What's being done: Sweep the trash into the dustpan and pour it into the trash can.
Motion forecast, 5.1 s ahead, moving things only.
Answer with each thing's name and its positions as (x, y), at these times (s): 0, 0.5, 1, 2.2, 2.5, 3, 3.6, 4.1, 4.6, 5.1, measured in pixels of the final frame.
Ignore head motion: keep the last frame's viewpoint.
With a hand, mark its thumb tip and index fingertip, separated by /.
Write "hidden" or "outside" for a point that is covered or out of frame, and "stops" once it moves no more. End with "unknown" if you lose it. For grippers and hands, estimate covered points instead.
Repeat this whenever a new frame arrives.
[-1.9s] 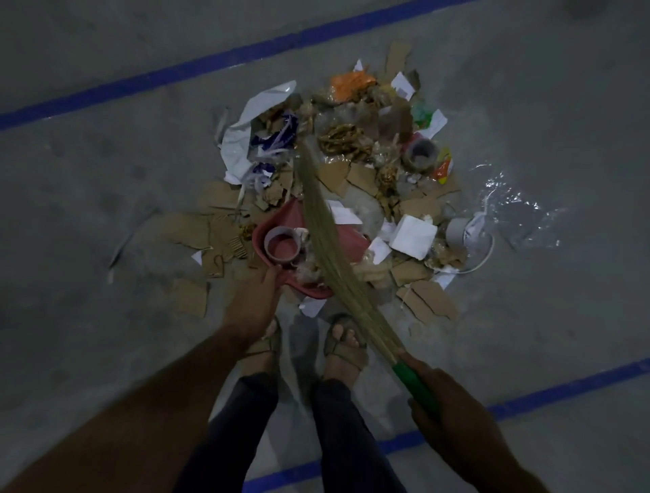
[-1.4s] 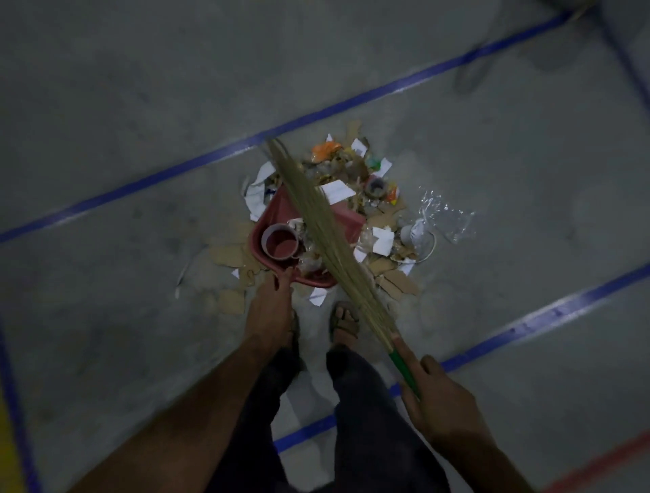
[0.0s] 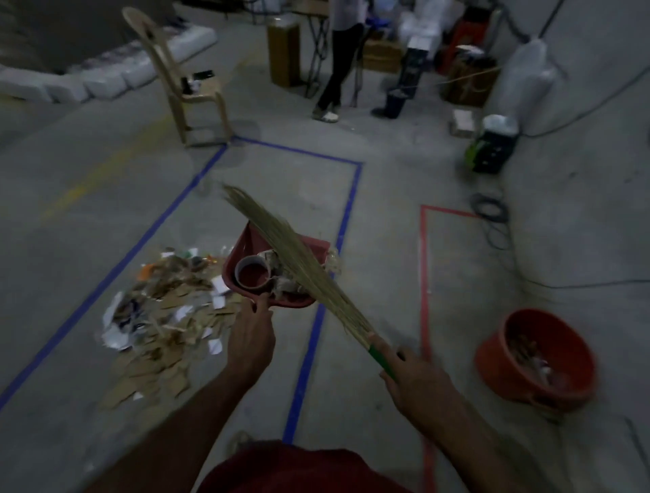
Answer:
red plastic dustpan: (276, 264) (485, 283) (584, 303) (577, 334) (599, 337) (587, 314) (453, 334) (335, 346) (252, 305) (214, 267)
grass broom with green handle: (313, 276) (541, 309) (648, 325) outside outside (642, 313) (494, 295) (367, 293) (288, 225) (250, 204)
empty tape roll ring: (253, 272) (462, 283) (560, 298) hidden hidden hidden hidden hidden hidden hidden
small white paper slip: (274, 254) (346, 269) (384, 277) stops
left hand: (270, 317)/(268, 301) (472, 329)/(468, 312) (571, 339)/(570, 326) (577, 351)/(571, 346) (595, 360)/(588, 344) (599, 358)/(586, 341) (472, 386)/(457, 368) (363, 394)/(348, 383) (273, 351)/(265, 340) (219, 305)/(216, 292)
right hand: (384, 383)/(376, 335) (610, 465)/(607, 402) outside outside outside outside (582, 377)/(562, 334) (453, 342)/(432, 311) (355, 262)/(339, 238) (294, 228)/(284, 211)

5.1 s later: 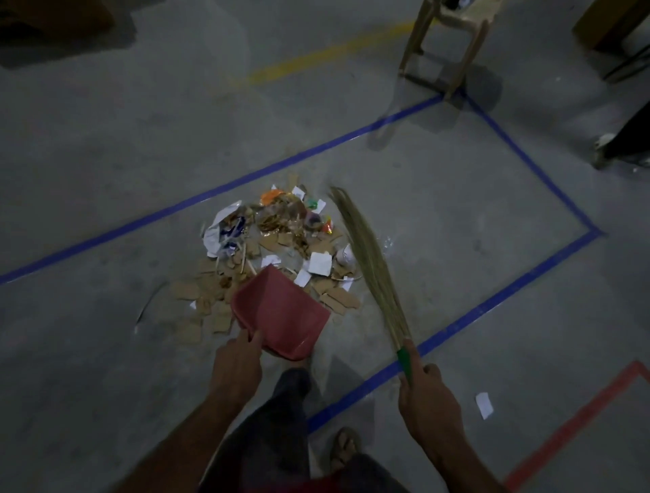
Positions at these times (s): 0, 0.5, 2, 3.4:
red plastic dustpan: (280, 312) (297, 270) (315, 254) (311, 476)
grass broom with green handle: (378, 278) (369, 249) (365, 267) outside
white square foam piece: (320, 263) (320, 263) (307, 263) (319, 377)
tape roll with crumpled white wrapper: (346, 256) (346, 256) (324, 243) (360, 336)
pile of cardboard and paper scraps: (269, 249) (269, 249) (291, 224) (266, 238)
left hand: (246, 373)/(257, 352) (276, 291)/(280, 282) (307, 274)/(310, 272) outside
right hand: (406, 374)/(414, 335) (381, 303)/(387, 278) (412, 341)/(404, 304) outside

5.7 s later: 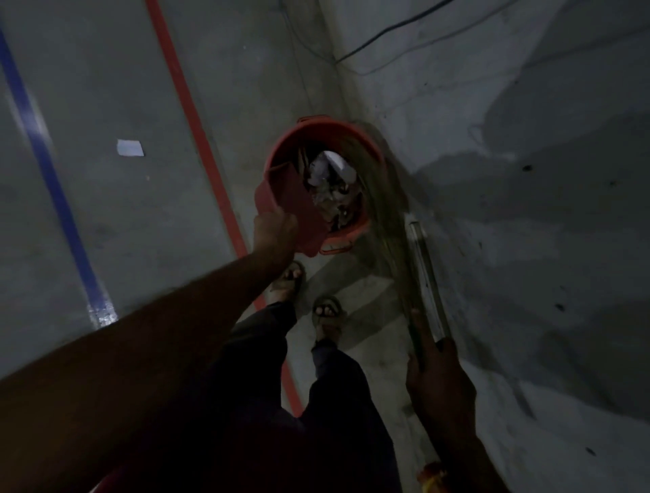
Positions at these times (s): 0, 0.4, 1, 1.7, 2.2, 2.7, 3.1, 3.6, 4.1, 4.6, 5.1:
red plastic dustpan: (289, 208) (274, 251) outside outside outside outside outside outside outside outside outside
grass broom with green handle: (397, 249) (347, 251) outside outside outside outside outside outside outside outside outside
left hand: (281, 232)/(285, 226) (257, 313)/(259, 275) outside/(17, 488) outside outside outside outside outside outside outside outside
right hand: (415, 356)/(424, 312) (405, 376)/(404, 329) (244, 486)/(197, 459) outside outside outside outside outside outside outside outside

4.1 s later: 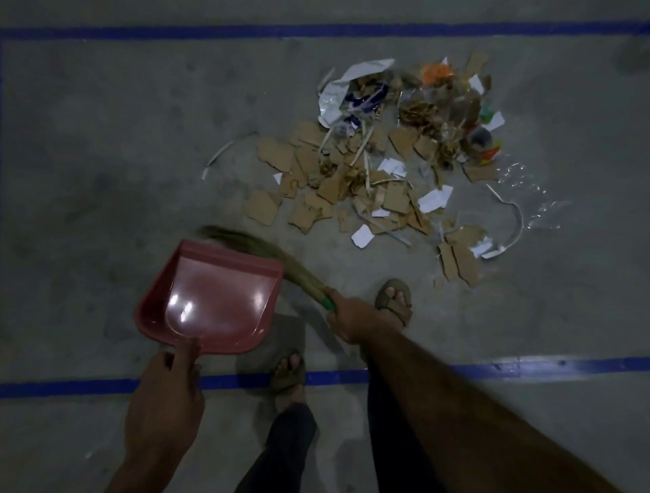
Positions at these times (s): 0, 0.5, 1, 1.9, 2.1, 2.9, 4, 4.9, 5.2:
red plastic dustpan: (211, 298) (314, 221) (345, 208) (213, 214) (205, 206) (270, 174) (419, 185) (427, 204) (394, 200)
grass broom with green handle: (284, 264) (443, 192) (475, 215) (249, 152) (274, 151) (388, 182) (518, 260) (505, 299) (489, 230)
pile of cardboard and paper scraps: (381, 152) (432, 119) (442, 120) (403, 120) (403, 120) (414, 111) (458, 109) (481, 113) (464, 108)
left hand: (193, 380)/(198, 347) (299, 287)/(300, 261) (327, 268)/(328, 238) (205, 269)/(202, 248) (195, 255)/(192, 236) (247, 227)/(252, 201) (400, 227)/(392, 216) (408, 256)/(403, 235) (364, 252)/(372, 230)
right hand: (328, 311)/(327, 285) (480, 265)/(481, 240) (514, 278)/(512, 256) (292, 193)/(287, 173) (315, 200)/(316, 183) (415, 238)/(422, 223) (542, 326)/(546, 309) (547, 383)/(544, 354) (517, 298)/(517, 274)

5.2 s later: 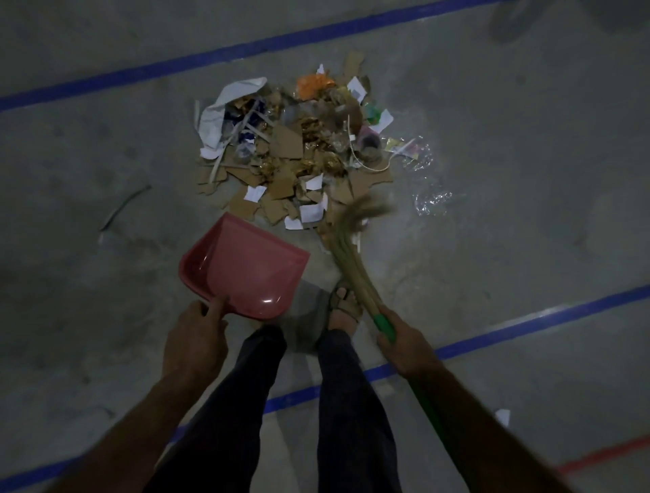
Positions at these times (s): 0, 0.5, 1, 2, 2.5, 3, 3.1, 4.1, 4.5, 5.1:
red plastic dustpan: (245, 267) (234, 260) (257, 229) (288, 223) (284, 220) (253, 216) (237, 236) outside outside outside
grass broom with green handle: (351, 266) (367, 267) (346, 180) (342, 232) (355, 253) (391, 295) (379, 335) outside outside outside
pile of cardboard and paper scraps: (303, 152) (278, 148) (285, 152) (302, 136) (294, 135) stops
bunch of brown cardboard pieces: hidden (290, 174) (290, 174) (310, 170) (304, 133) (276, 37) (270, 38) (476, 428) outside outside
left hand: (220, 330)/(226, 305) (211, 312)/(216, 294) (236, 254)/(242, 240) (268, 269)/(272, 248) (244, 295)/(243, 266) (175, 364)/(178, 306) (155, 389)/(160, 328) outside outside outside
right hand: (379, 332)/(383, 304) (403, 398)/(413, 337) (390, 253)/(387, 222) (414, 328)/(406, 288) (574, 439)/(537, 364) outside outside outside outside outside

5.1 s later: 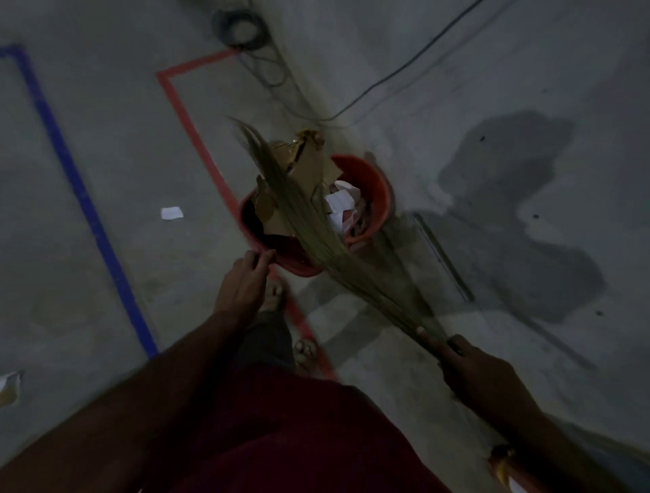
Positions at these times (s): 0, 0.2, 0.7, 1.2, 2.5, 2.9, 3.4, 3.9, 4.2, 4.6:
red plastic dustpan: (295, 228) (326, 211) (343, 173) (329, 179) (0, 402) outside outside outside outside outside
grass broom with green handle: (330, 252) (357, 234) (390, 195) (406, 200) (28, 347) outside outside outside outside outside
bunch of brown cardboard pieces: (298, 183) (326, 189) (338, 197) (345, 205) (345, 205) hidden hidden hidden hidden hidden
left hand: (262, 282)/(270, 257) (295, 261)/(302, 238) (345, 188)/(340, 180) (328, 191)/(326, 184) (42, 466)/(25, 451) outside outside outside outside outside
right hand: (446, 376)/(423, 326) (448, 348)/(434, 300) (430, 260)/(420, 228) (445, 269)/(443, 238) (207, 357)/(172, 324) (57, 473)/outside outside outside outside outside

